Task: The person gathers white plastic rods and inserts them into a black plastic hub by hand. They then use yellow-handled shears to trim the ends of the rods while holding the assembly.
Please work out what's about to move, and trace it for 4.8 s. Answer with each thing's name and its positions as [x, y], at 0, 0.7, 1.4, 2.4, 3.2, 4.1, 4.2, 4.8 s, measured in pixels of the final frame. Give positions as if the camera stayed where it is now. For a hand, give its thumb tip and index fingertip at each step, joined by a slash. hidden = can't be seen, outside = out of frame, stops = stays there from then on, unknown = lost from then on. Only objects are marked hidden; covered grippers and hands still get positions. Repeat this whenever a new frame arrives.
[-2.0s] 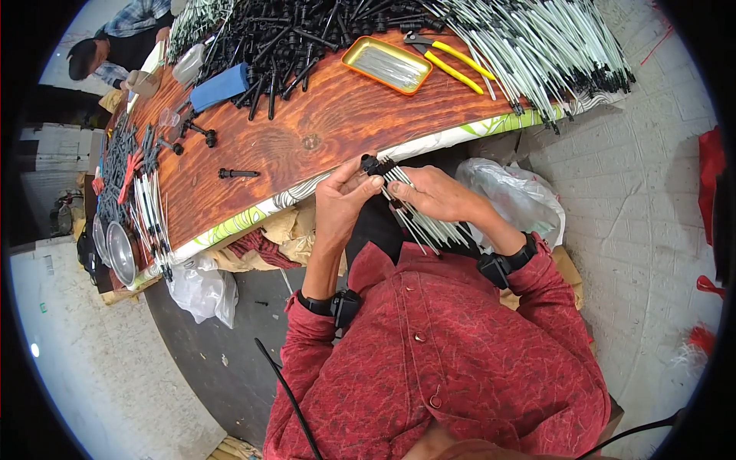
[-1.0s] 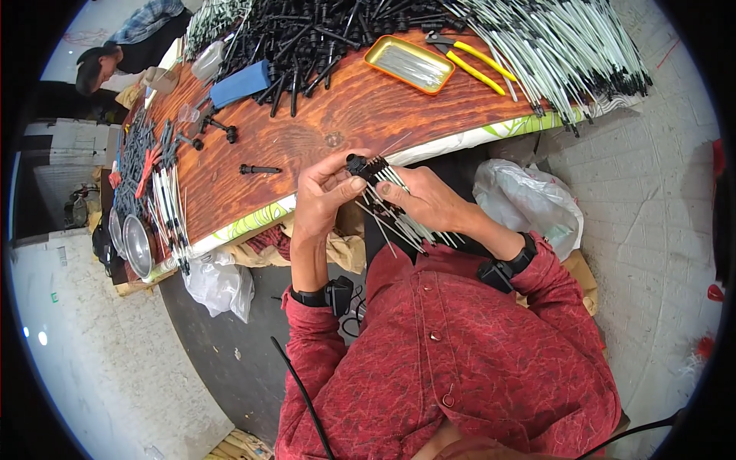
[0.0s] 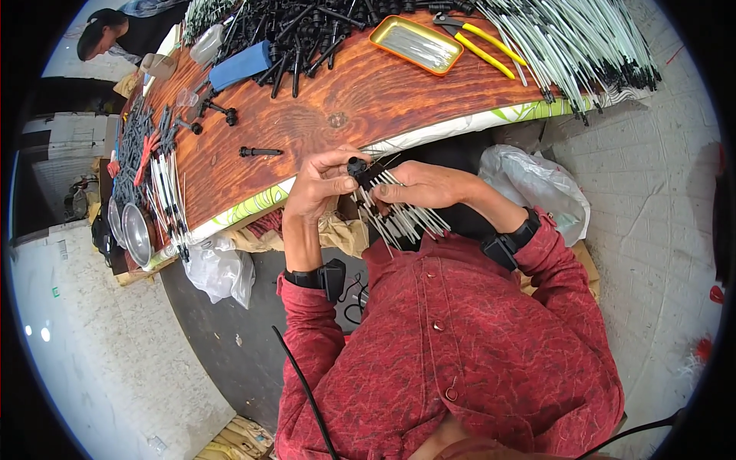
black plastic hub with bundle of white rods: [379, 191] [371, 195] [377, 191] [368, 182] [361, 188] stops
left hand: [356, 186]/[365, 156] [348, 192]/[356, 159] [361, 184]/[362, 152] [353, 177]/[343, 143] [340, 168]/[335, 153] [349, 177]/[344, 152] stops
right hand: [375, 194]/[380, 212] [369, 189]/[379, 194] [375, 186]/[385, 190] [370, 182]/[381, 179] [361, 186]/[365, 166] [370, 186]/[377, 175] [371, 187]/[379, 178] [370, 181]/[384, 179]

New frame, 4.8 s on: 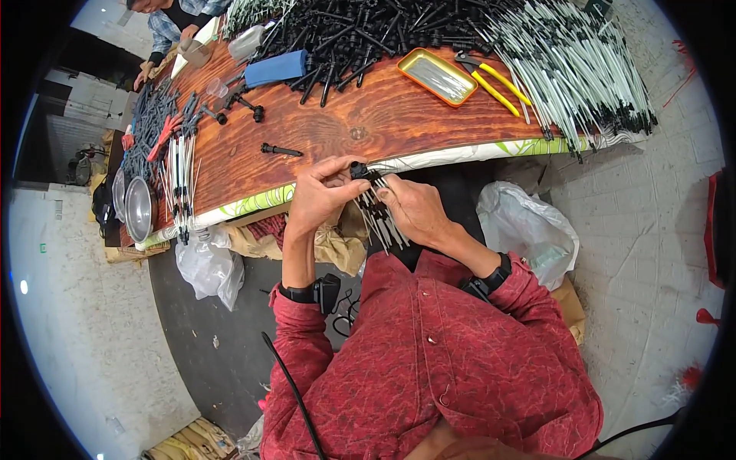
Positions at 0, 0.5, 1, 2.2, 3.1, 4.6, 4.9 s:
left hand: [366, 187]/[365, 164] [360, 189]/[359, 162] [369, 174]/[370, 149] [371, 178]/[370, 153] [355, 183]/[364, 155] [364, 176]/[370, 154] [370, 175]/[374, 156]

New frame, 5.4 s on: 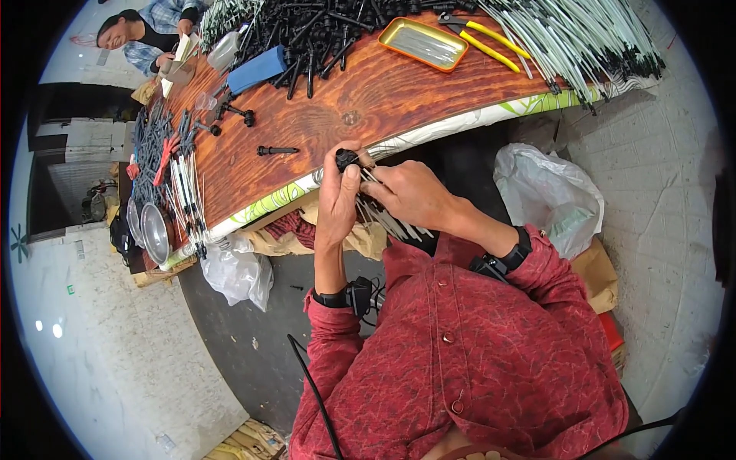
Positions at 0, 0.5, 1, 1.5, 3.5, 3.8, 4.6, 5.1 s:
black plastic hub with bundle of white rods: [365, 186] [354, 186] [352, 183] [350, 186] [371, 191] [379, 185] [385, 183] [379, 192]
left hand: [356, 164]/[359, 144] [338, 170]/[346, 148] [334, 167]/[342, 145] [336, 167]/[344, 149] [368, 178]/[368, 162] [381, 171]/[378, 158] [387, 165]/[381, 142] [382, 173]/[373, 154]
right hand: [371, 192]/[381, 185] [366, 199]/[371, 189] [364, 182]/[376, 184] [367, 189]/[372, 191] [389, 160]/[384, 148] [398, 160]/[399, 150] [390, 134]/[394, 134] [501, 55]/[507, 46]

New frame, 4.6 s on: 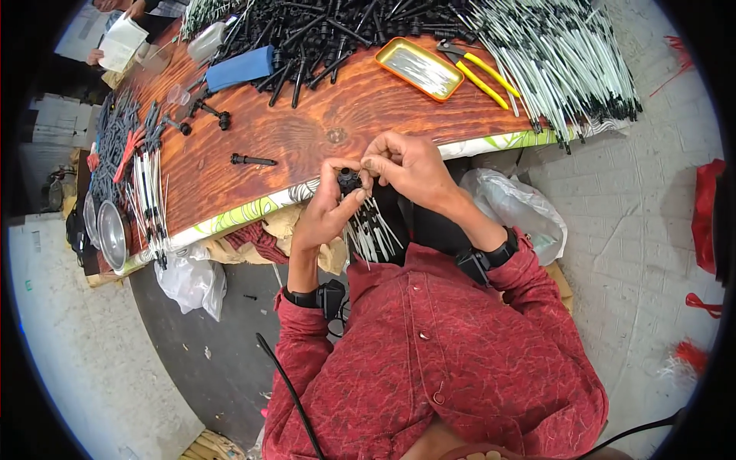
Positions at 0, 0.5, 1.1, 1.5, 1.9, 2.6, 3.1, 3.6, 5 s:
yellow-handled shears: [474, 67] [468, 70] [472, 87] [412, 190] [413, 186] [403, 191] [394, 187] [408, 173] [410, 187]
left hand: [366, 192]/[361, 168] [360, 199]/[353, 180] [357, 198]/[350, 178] [361, 198]/[356, 175] [366, 193]/[361, 170] [357, 187]/[352, 167] [355, 185]/[351, 170] [356, 187]/[355, 174] [367, 191]/[365, 174]
right hand: [372, 160]/[375, 160] [487, 91]/[494, 83] [472, 117]/[463, 130] [422, 210]/[430, 203] [425, 204]/[434, 197] [410, 209]/[415, 195] [404, 205]/[406, 189] [412, 191]/[402, 175] [447, 200]/[420, 183]

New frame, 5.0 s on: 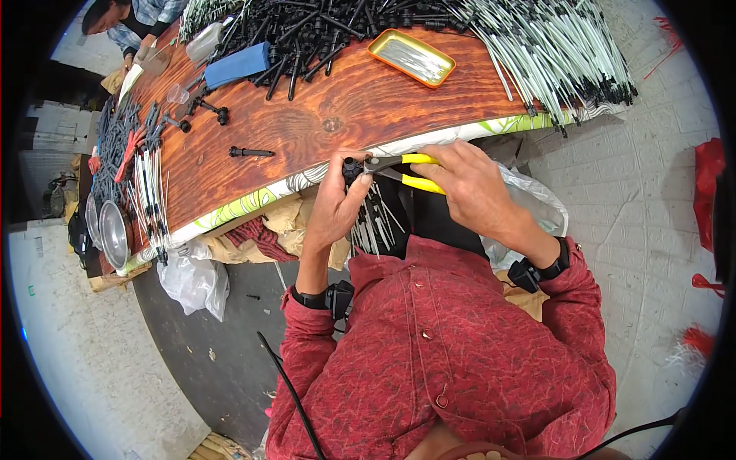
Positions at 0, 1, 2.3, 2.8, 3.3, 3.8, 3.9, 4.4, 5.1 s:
black plastic hub with bundle of white rods: [369, 202] [371, 209] [370, 215] [369, 211] [379, 216] [384, 214] [381, 215] [365, 209] [359, 210]
yellow-handled shears: [409, 169] [419, 181] [419, 202] [415, 187] [429, 197] [434, 188] [432, 191] [415, 163] [362, 174]
left hand: [367, 175]/[365, 158] [376, 189]/[377, 167] [374, 197]/[380, 171] [371, 194]/[377, 170] [388, 203]/[393, 177] [394, 196]/[394, 173] [390, 198]/[392, 174] [373, 205]/[368, 168] [368, 193]/[355, 160]
right hand: [447, 183]/[419, 165] [436, 204]/[442, 198] [439, 209]/[443, 181] [442, 218]/[440, 181] [451, 212]/[442, 216] [458, 200]/[449, 203] [453, 203]/[451, 211] [424, 186]/[414, 182] [367, 200]/[372, 168]

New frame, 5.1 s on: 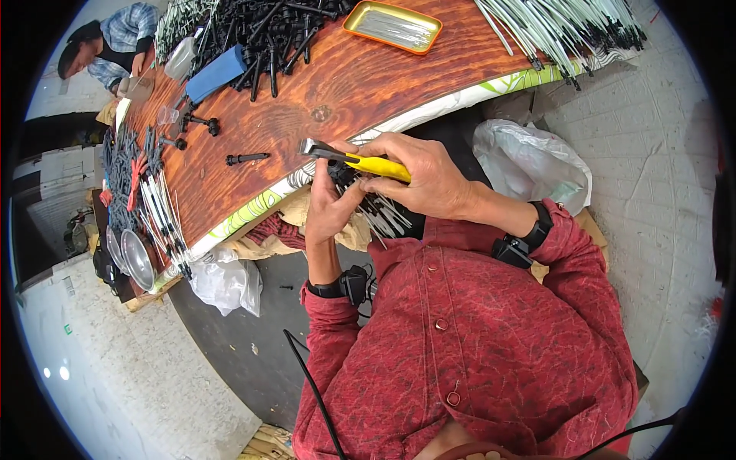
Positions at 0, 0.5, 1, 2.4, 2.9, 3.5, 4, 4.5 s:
black plastic hub with bundle of white rods: [363, 199] [357, 202] [361, 203] [369, 205] [377, 216] [369, 208] [378, 216] [376, 212]
yellow-handled shears: [359, 162] [393, 142] [407, 173] [416, 194] [423, 202] [412, 197] [424, 197] [417, 203]
left hand: [370, 180]/[351, 148] [363, 192]/[344, 148] [364, 191]/[352, 149] [371, 201]/[372, 171] [378, 209]/[375, 174] [366, 203]/[366, 176] [375, 206]/[375, 175] [375, 208]/[378, 172]
right hand: [369, 189]/[367, 155] [402, 168]/[392, 147] [439, 178]/[421, 172] [429, 214]/[451, 211] [435, 188]/[443, 242] [435, 185]/[435, 235] [438, 186]/[448, 224] [438, 191]/[446, 241]

